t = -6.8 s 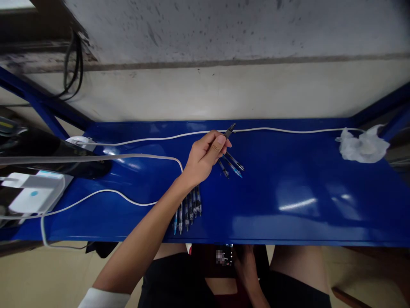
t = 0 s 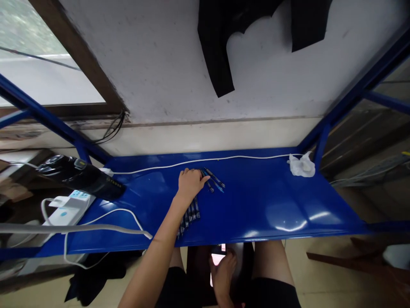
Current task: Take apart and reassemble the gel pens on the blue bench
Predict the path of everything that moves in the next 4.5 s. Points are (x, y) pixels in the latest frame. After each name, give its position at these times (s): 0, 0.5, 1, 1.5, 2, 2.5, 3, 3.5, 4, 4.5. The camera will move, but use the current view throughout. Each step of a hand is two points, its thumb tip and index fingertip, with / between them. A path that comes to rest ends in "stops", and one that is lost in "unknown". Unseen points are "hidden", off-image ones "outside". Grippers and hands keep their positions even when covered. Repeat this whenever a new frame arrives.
black gel pen: (209, 183) (210, 181) (210, 188) hidden outside (210, 248) (213, 218) (209, 217) (221, 213) (228, 201)
left hand: (209, 175)/(201, 180) (209, 178)/(204, 182) (211, 181)/(206, 183) (213, 223)/(208, 233) (221, 246)/(222, 246) (204, 217)/(211, 204) (212, 213)/(211, 214) (212, 215)/(212, 209) (216, 249)/(214, 251) (217, 245)/(211, 237)
right hand: (214, 253)/(223, 249) (220, 253)/(227, 246) (229, 276)/(228, 268) (230, 283)/(228, 274) (227, 258)/(222, 251) (222, 218)/(218, 229) (219, 223)/(220, 229) (222, 212)/(219, 223) (226, 214)/(225, 207) (232, 210)/(226, 210)

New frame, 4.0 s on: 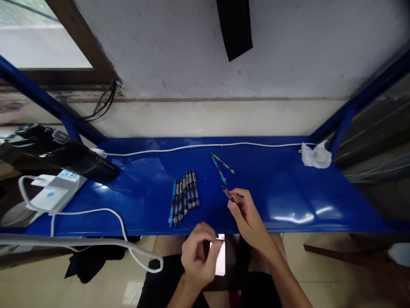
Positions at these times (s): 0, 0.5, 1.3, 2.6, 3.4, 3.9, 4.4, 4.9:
black gel pen: (231, 198) (235, 194) (237, 192) (215, 198) stops
left hand: (217, 240)/(215, 242) (216, 234)/(210, 225) (226, 258)/(226, 264) (185, 191)/(188, 187) (196, 193)/(199, 186) (203, 193)/(195, 181) (197, 192)/(187, 181) (203, 195)/(193, 179)
right hand: (230, 203)/(228, 195) (237, 198)/(230, 198) (237, 195)/(230, 202) (223, 203)/(220, 206) (222, 204)/(217, 204) (221, 204)/(224, 198) (225, 202)/(223, 206) (222, 204)/(218, 204)

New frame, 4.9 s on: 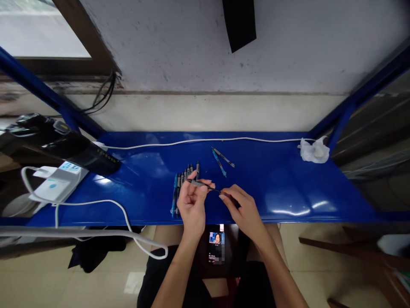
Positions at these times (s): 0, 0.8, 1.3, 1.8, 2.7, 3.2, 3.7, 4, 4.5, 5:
black gel pen: (215, 189) (226, 193) (225, 192) (222, 191) (221, 191) (221, 194) (221, 197) (220, 208) (246, 166) (239, 153)
left hand: (204, 187)/(194, 172) (228, 194)/(227, 191) (224, 191)/(223, 189) (221, 190)/(222, 186) (218, 190)/(218, 187) (220, 194)/(223, 191) (222, 196)/(226, 196) (217, 206)/(228, 205) (168, 194)/(171, 184) (174, 145)/(176, 144)
right hand: (223, 197)/(219, 197) (225, 195)/(224, 196) (225, 195)/(227, 193) (224, 195)/(222, 198) (225, 194)/(225, 202) (230, 195)/(227, 205) (232, 195)/(230, 213) (228, 208)/(228, 232) (265, 143)/(257, 155) (251, 137)/(250, 148)

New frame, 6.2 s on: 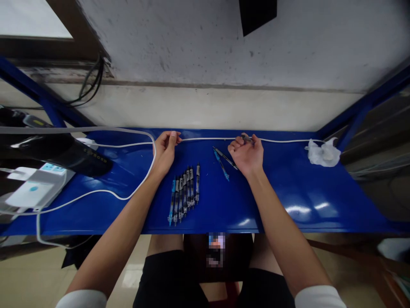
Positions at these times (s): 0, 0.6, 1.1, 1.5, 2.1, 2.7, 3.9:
black gel pen: (248, 140) (208, 178) (199, 179) (207, 181) stops
black gel pen: (226, 159) (226, 159) (226, 159) (226, 159) (225, 157) (231, 146) (237, 139)
right hand: (251, 132)/(249, 139) (200, 189)/(201, 176) (195, 199)/(194, 178) (217, 166)/(221, 160) (223, 162)/(226, 164) (228, 151)/(230, 150) (257, 117)/(247, 133)

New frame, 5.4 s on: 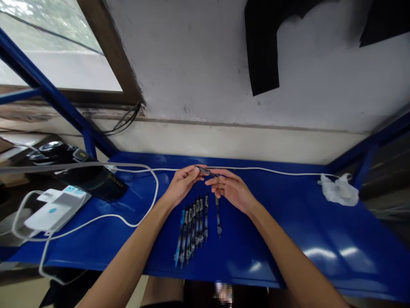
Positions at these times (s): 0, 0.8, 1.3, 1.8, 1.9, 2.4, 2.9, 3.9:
left hand: (200, 169)/(206, 167) (200, 167)/(200, 166) (198, 167)/(199, 166) (197, 168)/(195, 168) (197, 168)/(194, 168) (196, 168)/(194, 169) (203, 172)/(200, 172) (210, 177)/(206, 175)
right hand: (220, 178)/(211, 172) (216, 182)/(208, 174) (214, 181)/(208, 182) (211, 180)/(209, 191) (211, 180)/(209, 191) (207, 187)/(207, 193) (217, 178)/(211, 184) (216, 182)/(214, 182)

